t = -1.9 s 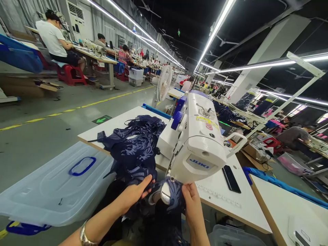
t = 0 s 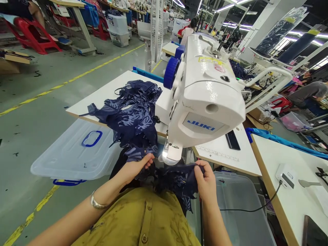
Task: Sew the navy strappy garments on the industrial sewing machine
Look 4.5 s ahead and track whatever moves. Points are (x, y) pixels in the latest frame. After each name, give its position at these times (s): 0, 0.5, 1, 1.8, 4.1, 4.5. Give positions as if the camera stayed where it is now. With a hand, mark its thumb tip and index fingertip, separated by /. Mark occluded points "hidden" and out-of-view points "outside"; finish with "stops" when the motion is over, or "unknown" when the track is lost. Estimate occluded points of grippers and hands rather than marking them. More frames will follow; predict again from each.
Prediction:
navy patterned strappy garment: (167, 178) (162, 181) (164, 178) (153, 171) (176, 161) (175, 165)
left hand: (152, 153)/(153, 158) (167, 162)/(163, 170) (168, 184)/(150, 195) unknown
right hand: (195, 167)/(192, 166) (159, 205)/(153, 206) (170, 166)/(164, 170) (177, 181)/(168, 183) (197, 127)/(196, 129) (189, 144)/(188, 145)

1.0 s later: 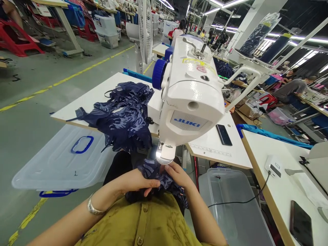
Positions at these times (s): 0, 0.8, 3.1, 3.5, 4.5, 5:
navy patterned strappy garment: (159, 179) (147, 173) (170, 161) (169, 165) (166, 169) (167, 168)
right hand: (165, 167)/(159, 171) (172, 181)/(163, 183) (190, 127)/(189, 128) (182, 143)/(181, 145) (172, 152)/(168, 149) (171, 147)/(171, 142)

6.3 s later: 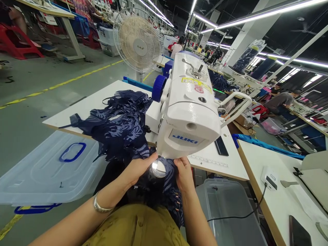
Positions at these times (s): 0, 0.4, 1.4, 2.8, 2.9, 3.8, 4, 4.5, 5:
navy patterned strappy garment: (165, 180) (165, 179) (167, 180) (160, 178) (162, 175) (156, 178) (155, 193) (145, 194) (145, 192)
left hand: (157, 154)/(155, 162) (158, 153)/(157, 158) (159, 153)/(156, 160) (148, 151)/(154, 160) (147, 152)/(149, 169) (144, 159)/(143, 169) (142, 162)/(145, 172) (147, 172)/(150, 180) (150, 186)/(146, 193)

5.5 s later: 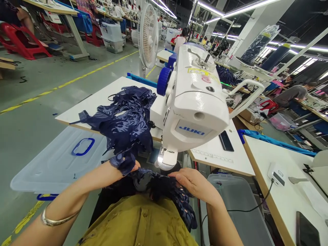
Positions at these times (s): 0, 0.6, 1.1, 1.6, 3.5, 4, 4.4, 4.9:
navy patterned strappy garment: (151, 182) (155, 181) (169, 168) (169, 165) (171, 171) stops
left hand: (139, 165)/(137, 172) (159, 166)/(154, 179) (166, 149)/(164, 147) (165, 149)/(164, 145) (166, 149)/(167, 147) (160, 147)/(162, 146) (163, 146)/(161, 146) (164, 145)/(161, 147)
right hand: (176, 176)/(169, 179) (165, 181)/(157, 167) (184, 149)/(180, 148) (188, 127)/(187, 128) (173, 151)/(173, 141) (180, 154)/(178, 152) (180, 153)/(180, 152) (180, 154)/(177, 148)

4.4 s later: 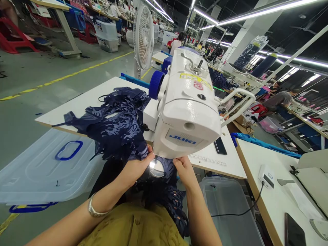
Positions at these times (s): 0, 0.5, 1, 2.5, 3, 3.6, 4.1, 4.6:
navy patterned strappy garment: (163, 178) (163, 178) (162, 178) (166, 166) (162, 168) (155, 195) (143, 201) (157, 193)
right hand: (174, 159)/(173, 158) (173, 159)/(171, 153) (173, 160)/(171, 153) (163, 165)/(168, 151) (168, 159)/(172, 154) (193, 200)/(190, 196) (151, 188)/(144, 185) (167, 176)/(163, 178)

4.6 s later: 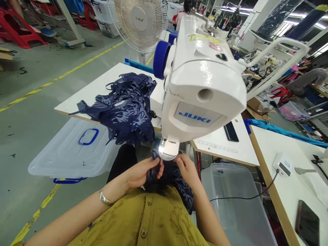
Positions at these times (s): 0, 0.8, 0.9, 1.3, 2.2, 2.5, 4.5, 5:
navy patterned strappy garment: (167, 174) (154, 168) (153, 170) (161, 168) (149, 170) (150, 167) (139, 165) (168, 169)
left hand: (161, 159)/(162, 165) (132, 138)/(134, 140) (132, 136)/(136, 138) (135, 140)/(137, 150) (136, 133)/(138, 143) (121, 128)/(121, 136) unknown
right hand: (175, 159)/(172, 161) (174, 171)/(171, 173) (172, 174)/(166, 174) (190, 159)/(187, 159) (162, 176)/(162, 168) (173, 179)/(173, 179) (176, 176)/(180, 174) (200, 171)/(199, 176)

